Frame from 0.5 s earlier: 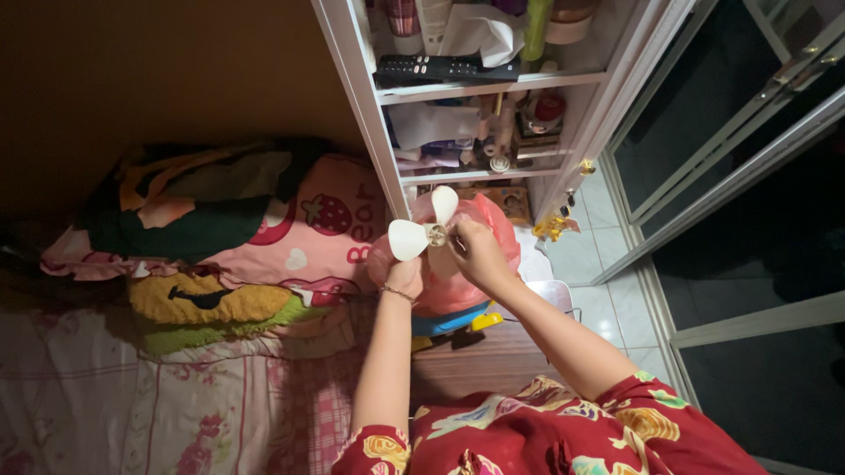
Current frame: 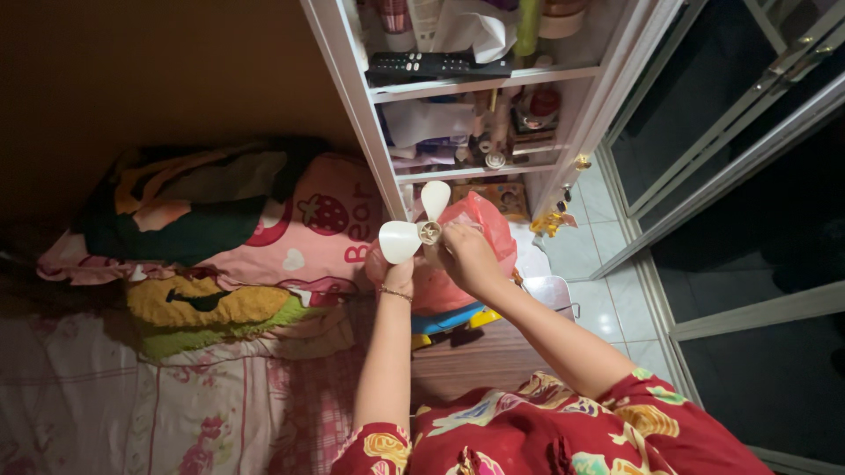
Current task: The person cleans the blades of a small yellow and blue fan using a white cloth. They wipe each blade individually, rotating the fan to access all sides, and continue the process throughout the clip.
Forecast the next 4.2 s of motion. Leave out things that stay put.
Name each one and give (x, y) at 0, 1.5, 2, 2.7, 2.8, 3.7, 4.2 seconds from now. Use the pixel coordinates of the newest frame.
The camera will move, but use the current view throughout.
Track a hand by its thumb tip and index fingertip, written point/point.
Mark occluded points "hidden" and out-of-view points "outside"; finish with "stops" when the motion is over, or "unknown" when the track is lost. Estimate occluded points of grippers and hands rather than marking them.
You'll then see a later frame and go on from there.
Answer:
left hand: (412, 235)/(405, 225) (413, 235)/(419, 230) (411, 235)/(421, 232) (411, 241)/(422, 242) (410, 241)/(421, 242) (408, 231)/(420, 228) (413, 232)/(422, 228)

